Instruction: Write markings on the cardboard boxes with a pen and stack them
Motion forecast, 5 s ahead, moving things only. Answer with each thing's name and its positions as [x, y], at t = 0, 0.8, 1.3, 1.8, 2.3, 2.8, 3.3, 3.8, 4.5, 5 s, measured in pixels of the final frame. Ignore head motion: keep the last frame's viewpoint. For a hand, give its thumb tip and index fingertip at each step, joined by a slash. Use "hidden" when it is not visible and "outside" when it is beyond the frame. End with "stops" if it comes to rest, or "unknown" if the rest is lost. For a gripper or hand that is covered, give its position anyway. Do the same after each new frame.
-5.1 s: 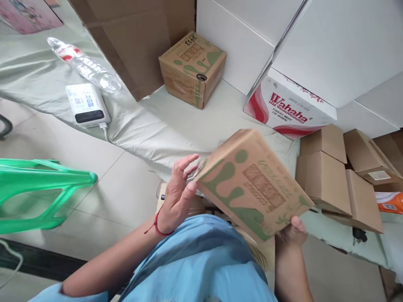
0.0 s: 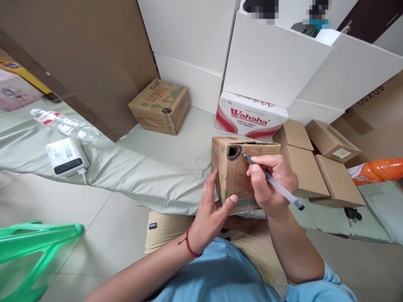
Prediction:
green-patterned cardboard box: [239, 174] hidden hidden [238, 170] [237, 169] [237, 169] [239, 169] [244, 161] [234, 149] [244, 152]
pen with black tip: [272, 180] [268, 181] [270, 183] [264, 181] [259, 182] [258, 183] [270, 186] [296, 221] [300, 212] [300, 212]
right hand: [252, 166]/[250, 162] [247, 170]/[246, 160] [250, 169]/[248, 163] [245, 169]/[245, 158] [237, 171]/[237, 161] [237, 172]/[236, 163] [251, 174]/[251, 164] [295, 216]/[296, 208] [303, 207]/[298, 205] [260, 212]/[275, 202]

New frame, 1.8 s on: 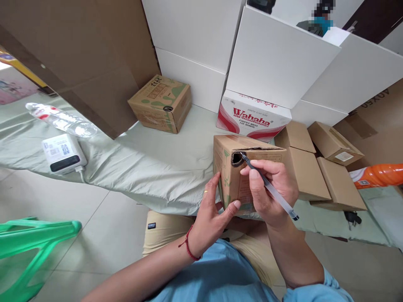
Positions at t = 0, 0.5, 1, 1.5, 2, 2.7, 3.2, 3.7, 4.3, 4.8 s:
green-patterned cardboard box: [241, 172] [240, 171] [240, 171] [242, 171] [244, 165] [218, 151] [230, 157] [246, 155] [241, 142] [260, 134]
pen with black tip: [269, 186] [264, 187] [263, 188] [276, 192] [298, 225] [301, 215] stops
black smartphone: hidden hidden hidden hidden [272, 201] [272, 201] [269, 198] [268, 197] [282, 150] [247, 140]
left hand: [237, 200]/[222, 172] [238, 200]/[223, 173] [238, 200]/[223, 174] [235, 197]/[223, 171] [224, 178]/[220, 162] [227, 167]/[226, 156] [250, 189]/[248, 162] [246, 188]/[255, 162] [248, 176]/[254, 154] [249, 172]/[252, 161]
right hand: [250, 173]/[251, 162] [242, 175]/[242, 165] [242, 176]/[241, 167] [257, 178]/[257, 168] [296, 220]/[298, 212] [304, 210]/[299, 208] [260, 214]/[275, 204] [262, 208]/[274, 201] [266, 175]/[293, 153] [229, 161]/[262, 136]

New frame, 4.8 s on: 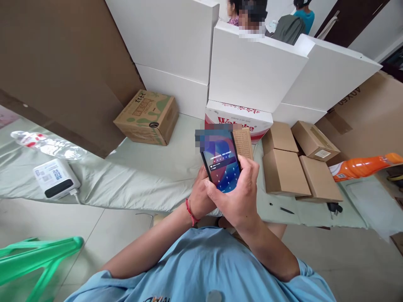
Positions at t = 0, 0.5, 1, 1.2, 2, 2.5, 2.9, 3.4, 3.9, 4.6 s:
green-patterned cardboard box: [242, 144] [221, 151] [228, 168] [224, 168] [176, 178] [125, 169] [113, 156] [111, 154] stops
black smartphone: [220, 161] [249, 160] [257, 190] [253, 191] stops
left hand: [231, 183]/[233, 172] [228, 188]/[232, 169] [217, 199]/[221, 179] [210, 192]/[204, 173] [207, 206]/[215, 188] [163, 176]/[173, 169] [153, 169]/[157, 168] [167, 171]/[167, 172] [182, 137]/[175, 131] [160, 183]/[158, 171]
right hand: [208, 178]/[235, 155] [234, 178]/[263, 160] [249, 198]/[263, 192] [246, 200]/[259, 192] [208, 178]/[200, 177] [209, 191]/[209, 192] [245, 201]/[243, 203] [246, 204]/[244, 206] [248, 207]/[245, 209] [251, 207]/[248, 210]

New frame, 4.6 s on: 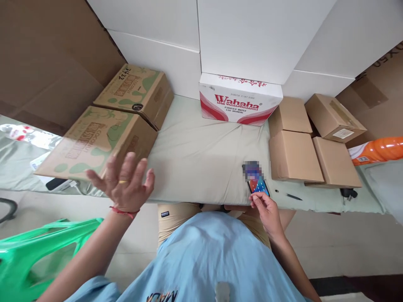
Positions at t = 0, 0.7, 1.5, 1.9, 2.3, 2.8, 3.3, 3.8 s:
small plain cardboard box: [295, 157] [295, 157] [295, 159] [289, 161] [213, 163] [216, 164] [218, 162] [218, 159]
left hand: [156, 173]/[151, 161] [177, 176]/[173, 167] [288, 174]/[282, 165] [296, 235]/[314, 205] [234, 212]/[244, 186] [170, 166]/[173, 158] [189, 165]/[196, 157] [183, 169]/[189, 155]
right hand: [253, 195]/[250, 197] [315, 187]/[314, 192] [311, 180]/[309, 180] [315, 194]/[307, 197] [237, 179]/[231, 178] [228, 205]/[227, 203] [226, 200]/[228, 198] [235, 197]/[238, 182]

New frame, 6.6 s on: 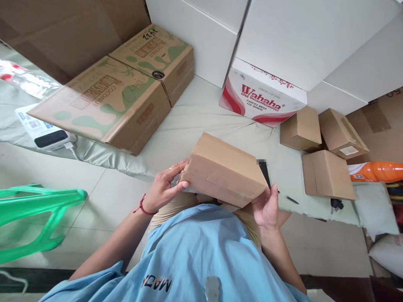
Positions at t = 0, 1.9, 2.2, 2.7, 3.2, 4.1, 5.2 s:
pen with black tip: [292, 200] [292, 200] [292, 200] [286, 194] [287, 193] [288, 162] [299, 182]
small plain cardboard box: [224, 170] [214, 166] [214, 177] [237, 168] [238, 171] stops
left hand: [191, 182]/[191, 173] [186, 191]/[176, 159] [217, 204]/[219, 182] [233, 200]/[239, 170] [249, 206]/[246, 187] [250, 205]/[257, 179] [248, 201]/[250, 189]
right hand: [276, 183]/[256, 180] [254, 199]/[251, 181] [241, 184]/[235, 180] [287, 191]/[285, 186] [291, 195]/[291, 197] [271, 151]/[269, 150] [291, 173]/[292, 166]

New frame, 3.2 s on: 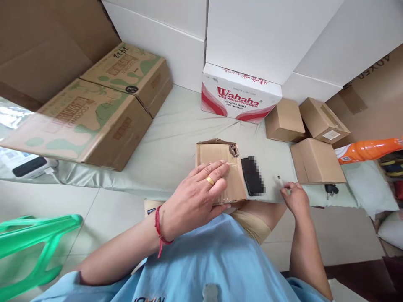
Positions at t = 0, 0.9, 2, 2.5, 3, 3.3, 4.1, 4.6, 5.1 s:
pen with black tip: [280, 185] [258, 154] [282, 173] [280, 177] [285, 175] stops
black smartphone: [253, 176] [253, 176] [253, 176] [253, 176] [253, 176] [253, 176] [248, 172] [250, 173] [271, 155]
small plain cardboard box: [220, 170] [221, 171] [221, 173] [218, 178] [231, 137] [229, 122] [234, 129] [232, 127] [236, 128]
left hand: [232, 204]/[228, 185] [233, 203]/[237, 175] [229, 198]/[229, 187] [181, 174]/[187, 161] [229, 151]/[218, 124] [229, 127]/[216, 121] [225, 138]/[215, 122] [233, 153]/[235, 131] [225, 148]/[238, 137]
right hand: [283, 187]/[284, 188] [243, 146]/[243, 145] [275, 164]/[275, 158] [282, 176]/[291, 166] [244, 150]/[246, 127] [247, 151]/[250, 137] [243, 180]/[256, 176] [244, 183]/[258, 176] [251, 168]/[278, 156]

